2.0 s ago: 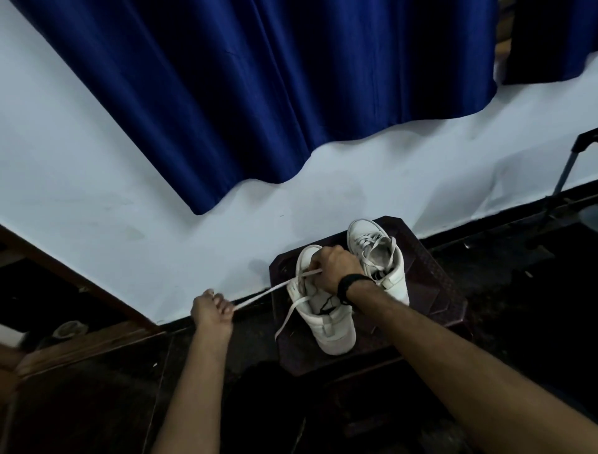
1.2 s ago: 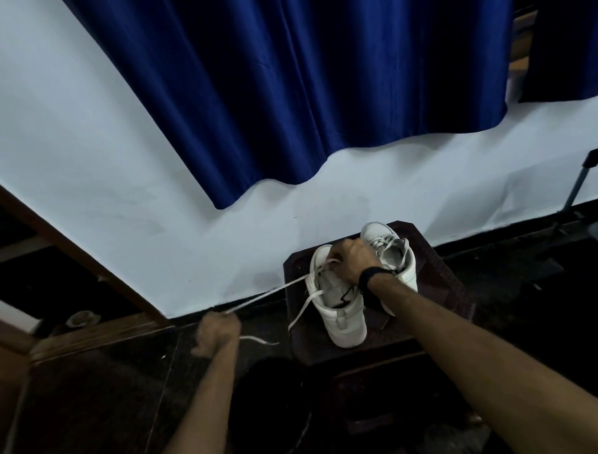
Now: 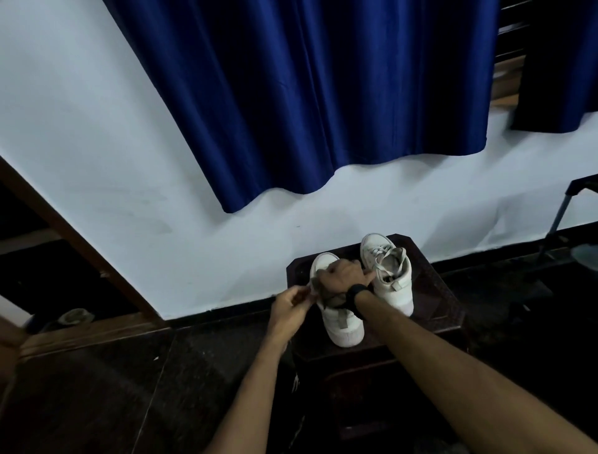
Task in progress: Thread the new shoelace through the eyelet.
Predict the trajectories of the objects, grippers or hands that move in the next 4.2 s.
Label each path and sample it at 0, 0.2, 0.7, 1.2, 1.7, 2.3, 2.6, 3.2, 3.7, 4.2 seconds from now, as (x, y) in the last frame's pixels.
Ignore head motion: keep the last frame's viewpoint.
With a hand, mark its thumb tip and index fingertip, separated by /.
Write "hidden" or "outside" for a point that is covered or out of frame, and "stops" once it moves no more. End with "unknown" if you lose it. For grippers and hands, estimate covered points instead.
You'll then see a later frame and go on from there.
white shoelace: (306, 293) (308, 287) (314, 285) (325, 269) (324, 280) (333, 270) (291, 304) (291, 300) stops
left hand: (315, 291)/(316, 295) (316, 297)/(316, 307) (307, 249)/(311, 242) (322, 241)/(337, 249) (302, 267)/(301, 264) (316, 262)/(318, 265) (325, 274)/(328, 277) (330, 281)/(334, 280) (339, 275)/(338, 277) (336, 275)/(338, 279)
right hand: (319, 269)/(329, 275) (319, 277)/(335, 273) (324, 246)/(310, 281) (322, 254)/(327, 271) (354, 256)/(355, 266) (337, 272)/(349, 267) (345, 266)/(349, 265) (352, 269)/(352, 269) (347, 273)/(347, 272) (346, 271)/(345, 274)

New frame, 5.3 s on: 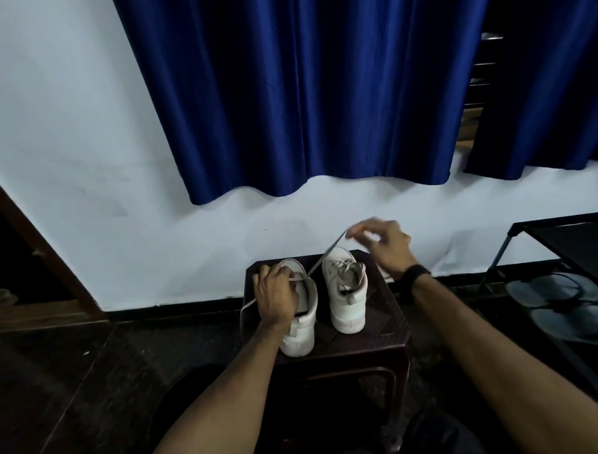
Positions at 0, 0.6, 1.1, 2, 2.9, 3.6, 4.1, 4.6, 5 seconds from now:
white shoelace: (325, 255) (345, 261) (328, 277) (325, 268) (322, 285) (349, 299) (345, 298) stops
left hand: (287, 292)/(290, 285) (286, 293)/(278, 273) (283, 293)/(282, 283) (313, 271)/(321, 281) (283, 284)/(279, 289) (270, 292)/(274, 287) (272, 292)/(273, 287) (265, 281)/(272, 286) (272, 291)/(277, 285)
right hand: (356, 232)/(347, 237) (373, 231)/(376, 224) (364, 259)/(366, 261) (335, 240)/(328, 255) (326, 260)/(318, 259) (297, 272)/(295, 272) (288, 279)/(285, 278) (286, 284)/(289, 289) (289, 281)/(290, 288)

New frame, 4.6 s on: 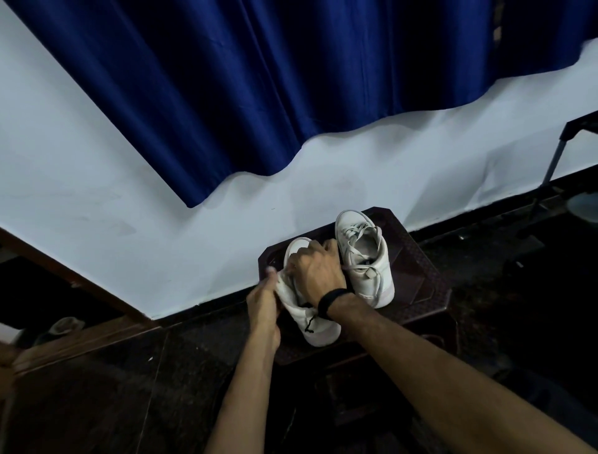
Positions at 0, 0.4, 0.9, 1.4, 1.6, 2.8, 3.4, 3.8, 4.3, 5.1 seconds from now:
white shoelace: (363, 269) (363, 267) (263, 300) (256, 310) (267, 308) (284, 272) (246, 274) (262, 278) (262, 308) (260, 305)
left hand: (273, 271)/(283, 274) (284, 279)/(287, 273) (242, 295)/(245, 303) (218, 353)/(221, 366) (239, 333)/(241, 325) (277, 282)/(285, 275) (237, 228)/(248, 229) (211, 273)/(196, 270) (255, 246)/(261, 264) (300, 252)/(296, 257)
right hand: (295, 270)/(300, 275) (297, 267)/(301, 273) (299, 273)/(306, 271) (303, 274)/(310, 271) (307, 276)/(310, 273) (322, 262)/(316, 243) (230, 286)/(229, 309) (286, 246)/(290, 259) (307, 238)/(315, 244) (315, 255)/(318, 258)

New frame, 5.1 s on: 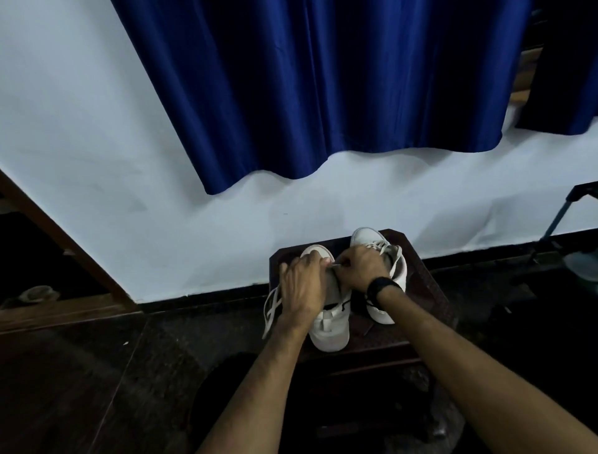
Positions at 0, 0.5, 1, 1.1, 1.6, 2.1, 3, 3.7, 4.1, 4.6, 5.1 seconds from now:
white shoelace: (273, 301) (272, 300) (272, 300) (272, 299) (273, 296) (275, 294) (345, 257) (377, 220) (417, 190) (385, 203) (342, 252)
white sneaker: (328, 301) (331, 301) (330, 299) (331, 300) (331, 300) (333, 301) (335, 300) (334, 301) (342, 303) (343, 311) (343, 311)
left hand: (323, 256)/(317, 261) (325, 264)/(319, 268) (320, 257)/(317, 264) (317, 254)/(316, 263) (327, 254)/(320, 262) (330, 254)/(323, 263) (335, 266)/(331, 268) (314, 289)/(307, 257) (314, 296)/(316, 277) (387, 245)/(382, 218) (334, 238)/(344, 251)
right hand: (336, 263)/(337, 266) (346, 268)/(348, 274) (347, 272)/(343, 267) (347, 272)/(342, 270) (346, 272)/(345, 271) (344, 273)/(343, 273) (362, 250)/(359, 249) (411, 182)/(406, 195) (489, 50)/(479, 72) (382, 141)/(350, 160) (354, 236)/(350, 234)

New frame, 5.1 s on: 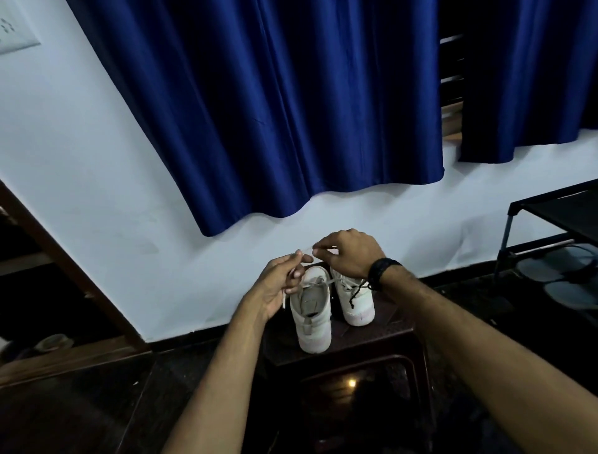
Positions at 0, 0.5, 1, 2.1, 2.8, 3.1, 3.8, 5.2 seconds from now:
white shoelace: (310, 264) (309, 275) (303, 270) (353, 289) (291, 288) (265, 311) (260, 295) (279, 312)
left hand: (301, 253)/(310, 262) (311, 272)/(306, 280) (299, 284)/(298, 291) (291, 290)/(296, 293) (283, 291)/(288, 288) (229, 307)/(230, 308) (236, 301)/(242, 300) (285, 299)/(288, 300)
right hand: (314, 250)/(314, 249) (318, 282)/(308, 258) (313, 273)/(301, 272) (303, 285)/(306, 285) (300, 282)/(306, 278) (313, 295)/(315, 288) (320, 286)/(314, 281) (324, 296)/(314, 283)

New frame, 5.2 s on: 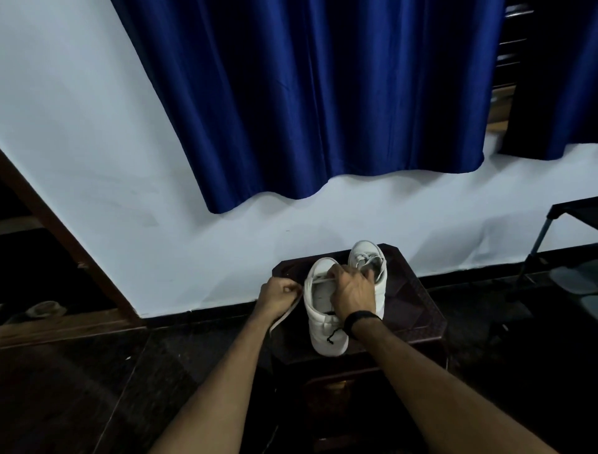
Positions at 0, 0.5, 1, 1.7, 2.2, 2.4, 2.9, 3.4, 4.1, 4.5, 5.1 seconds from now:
white shoelace: (292, 304) (282, 285) (294, 287) (317, 278) (280, 314) (275, 319) (276, 315) (279, 313) (281, 310) (276, 316) (277, 316)
left hand: (300, 291)/(302, 292) (283, 248)/(289, 253) (273, 253)/(268, 242) (316, 252)/(329, 268) (332, 270)/(329, 273) (318, 283)/(313, 287) (323, 278)/(324, 285) (326, 278)/(325, 285) (328, 273)/(325, 276) (320, 278)/(316, 282) (321, 273)/(319, 279)
right hand: (344, 292)/(333, 276) (284, 280)/(283, 298) (315, 266)/(318, 279) (317, 261)/(321, 265) (343, 279)/(352, 283) (345, 279)/(341, 278) (351, 281)/(349, 286) (351, 280)/(341, 286) (346, 277)/(342, 282) (327, 273)/(334, 277) (336, 274)/(333, 277)

